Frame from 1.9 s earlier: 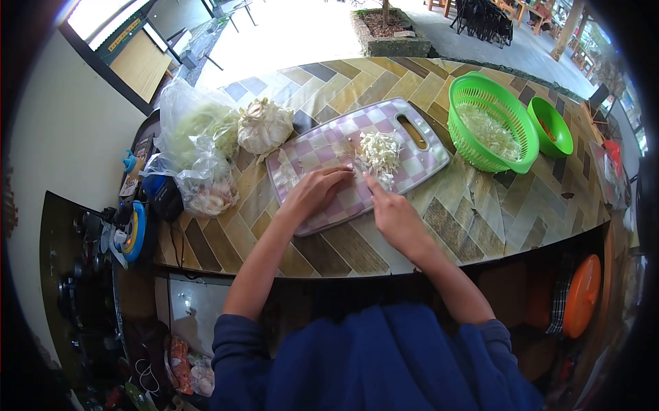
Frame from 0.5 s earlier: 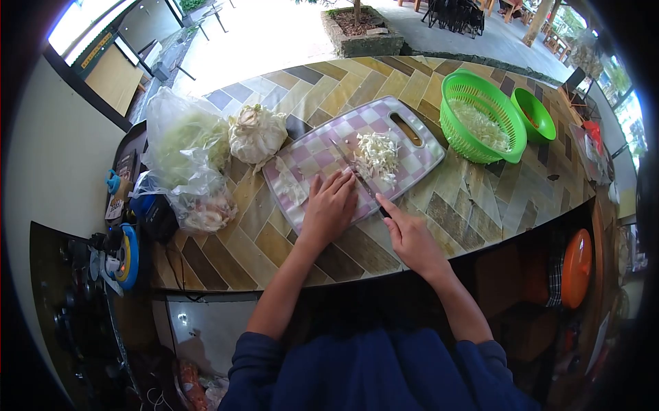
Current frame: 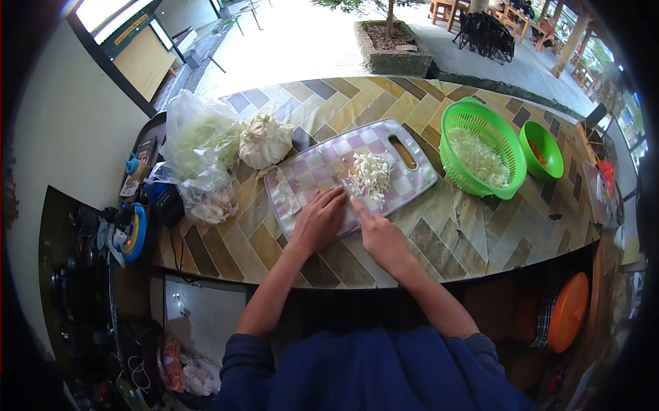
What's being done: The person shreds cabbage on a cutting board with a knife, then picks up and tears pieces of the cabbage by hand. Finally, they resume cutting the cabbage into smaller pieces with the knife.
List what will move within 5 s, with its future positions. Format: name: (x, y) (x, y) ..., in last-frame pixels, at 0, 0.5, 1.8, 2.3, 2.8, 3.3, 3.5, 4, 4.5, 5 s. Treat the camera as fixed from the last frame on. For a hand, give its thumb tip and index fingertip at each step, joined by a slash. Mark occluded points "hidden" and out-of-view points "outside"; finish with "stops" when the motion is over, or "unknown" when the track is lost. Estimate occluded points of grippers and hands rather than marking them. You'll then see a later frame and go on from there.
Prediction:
kitchen knife with wooden handle: (350, 197) (356, 200) (355, 212) (356, 195) (356, 209) (354, 191) (354, 204) (344, 193) (353, 208) (351, 206)
right hand: (363, 224)/(356, 199) (373, 230)/(366, 204) (369, 241)/(362, 214) (362, 218)/(358, 194) (366, 235)/(363, 209) (365, 214)/(360, 189) (365, 229)/(362, 203) (360, 227)/(351, 198) (363, 234)/(361, 209) (362, 236)/(357, 208)

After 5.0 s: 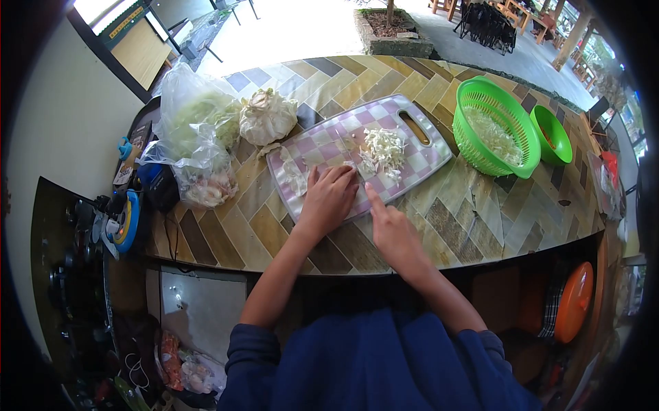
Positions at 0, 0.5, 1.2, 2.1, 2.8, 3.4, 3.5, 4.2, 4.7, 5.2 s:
kitchen knife with wooden handle: (364, 183) (363, 184) (362, 171) (362, 169) (352, 173) (360, 183) (360, 184) (363, 187) (352, 176) (384, 175)
left hand: (354, 186)/(353, 172) (352, 190)/(351, 174) (351, 190)/(350, 175) (350, 189)/(349, 174) (350, 190)/(349, 175) (351, 190)/(350, 177) (350, 190)/(349, 176) (349, 192)/(349, 177) (347, 192)/(348, 178) (354, 171)/(353, 167)
right hand: (376, 216)/(370, 185) (378, 213)/(374, 186) (375, 194)/(370, 167) (375, 199)/(368, 172) (369, 209)/(359, 177) (374, 213)/(369, 188) (374, 213)/(368, 186) (376, 214)/(370, 187) (367, 208)/(362, 179) (395, 201)/(392, 173)

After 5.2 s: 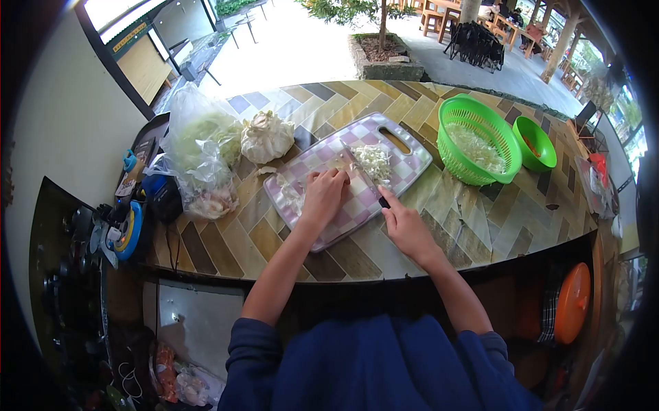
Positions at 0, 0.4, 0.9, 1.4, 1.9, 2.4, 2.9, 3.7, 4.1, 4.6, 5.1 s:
kitchen knife with wooden handle: (373, 188) (398, 170) (391, 178) (393, 170) (384, 171) (395, 179) (371, 179) (349, 203) (380, 197) (358, 186) (345, 160)
long pale cabbage leaf piece: (289, 195) (289, 195) (289, 195) (289, 195) (289, 195) (289, 195) (289, 195) (296, 182) (328, 168) (334, 164) (338, 161)
left hand: (346, 186)/(345, 182) (359, 150)/(356, 146) (363, 150)/(354, 142) (379, 164)/(364, 141) (383, 166)/(367, 139) (355, 144)/(348, 128) (323, 155)/(319, 143) (302, 185)/(290, 177) (329, 169)/(324, 163) (333, 165)/(331, 167) (335, 170)/(338, 170)
right hand: (384, 211)/(381, 186) (406, 192)/(404, 168) (403, 205)/(398, 183) (407, 202)/(395, 181) (398, 205)/(389, 184) (400, 208)/(399, 188) (385, 204)/(383, 189) (370, 224)/(369, 210) (391, 221)/(391, 204) (365, 205)/(366, 185) (344, 175)/(343, 176)

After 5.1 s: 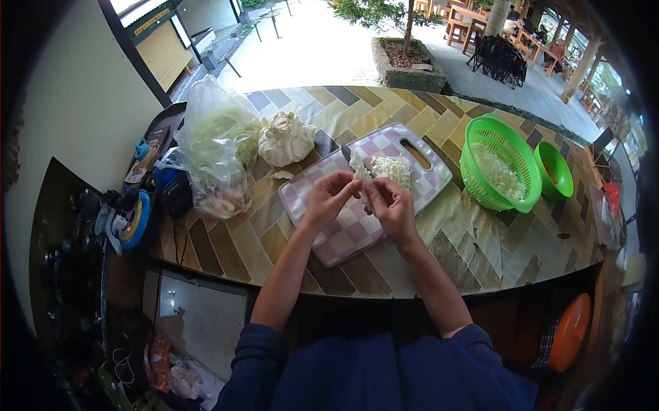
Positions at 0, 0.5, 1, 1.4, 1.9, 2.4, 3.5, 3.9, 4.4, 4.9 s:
long pale cabbage leaf piece: (360, 175) (363, 185) (362, 186) (368, 191) (369, 190) (367, 192) (367, 192) (364, 198) (359, 193) (362, 191)
left hand: (356, 183)/(359, 183) (355, 187)/(353, 177) (346, 181)/(352, 168) (358, 196)/(360, 185) (362, 198)/(360, 182) (361, 200)/(358, 186) (361, 199)/(359, 183) (357, 190)/(351, 179) (357, 192)/(351, 177) (355, 188)/(351, 171)

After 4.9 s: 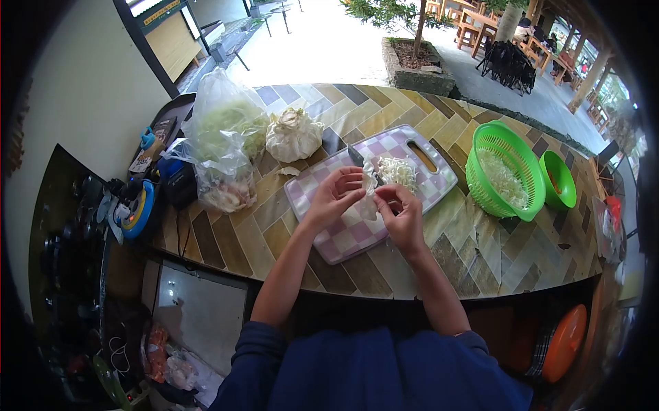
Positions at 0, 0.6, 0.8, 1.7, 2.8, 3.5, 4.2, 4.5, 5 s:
kitchen knife with wooden handle: (375, 179) (375, 179) (375, 179) (387, 211) (384, 217) (387, 217) (387, 203) (383, 215) (383, 204)
long pale cabbage leaf piece: (369, 191) (305, 207) (323, 212) (348, 200) (366, 193) stops
small pale cabbage scrap: (289, 171) (290, 168) (286, 157) hidden hidden hidden hidden hidden hidden
left hand: (362, 188)/(358, 171) (284, 173)/(283, 164) (282, 162)/(278, 160) (352, 192)/(348, 182) (361, 201)/(365, 197) stops
right hand: (376, 199)/(376, 191) (320, 219)/(315, 212) (330, 215)/(329, 204) (396, 237)/(400, 213) (391, 237)/(392, 222) (395, 239)/(396, 224) (397, 222)/(396, 209) (391, 237)/(392, 220) (390, 226)/(392, 210)

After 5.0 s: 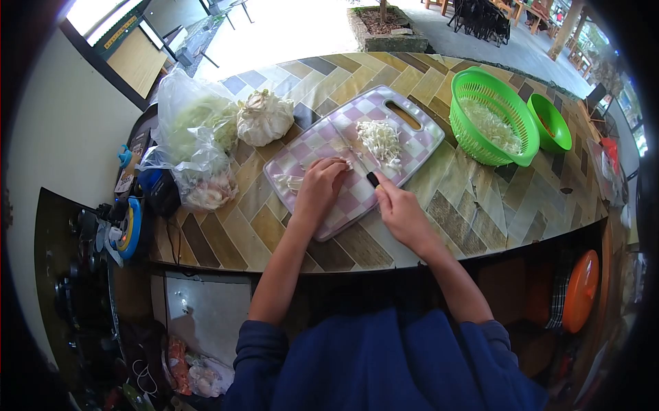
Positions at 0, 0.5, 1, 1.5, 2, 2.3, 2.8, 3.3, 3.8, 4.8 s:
kitchen knife with wooden handle: (364, 169) (364, 185) (365, 171) (358, 184) (367, 171) (366, 188) (357, 176) (368, 187) (355, 170) (362, 168)
right hand: (377, 191)/(378, 174) (376, 209)/(377, 188) (381, 192)/(379, 177) (370, 209)/(372, 190) (382, 193)/(381, 175) (382, 213)/(382, 195) (370, 199)/(370, 181) (386, 210)/(383, 192) (370, 194)/(369, 178) (377, 189)/(376, 174)

